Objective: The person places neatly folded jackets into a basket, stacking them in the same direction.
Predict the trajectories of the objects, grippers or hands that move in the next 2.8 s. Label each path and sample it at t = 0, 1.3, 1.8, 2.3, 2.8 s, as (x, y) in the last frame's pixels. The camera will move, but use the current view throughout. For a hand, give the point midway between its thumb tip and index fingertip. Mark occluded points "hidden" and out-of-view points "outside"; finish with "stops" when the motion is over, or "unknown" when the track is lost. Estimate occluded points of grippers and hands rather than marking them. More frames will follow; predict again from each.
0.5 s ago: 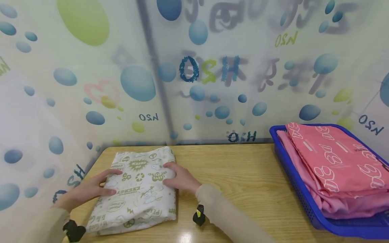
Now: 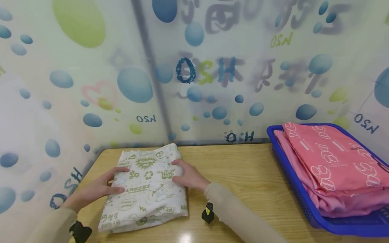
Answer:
folded white jacket with green print: (146, 188) (178, 173) (191, 168) (204, 162) hidden
left hand: (123, 178) (153, 164) (165, 159) (172, 149) unknown
right hand: (168, 171) (200, 158) (214, 153) (228, 148) unknown

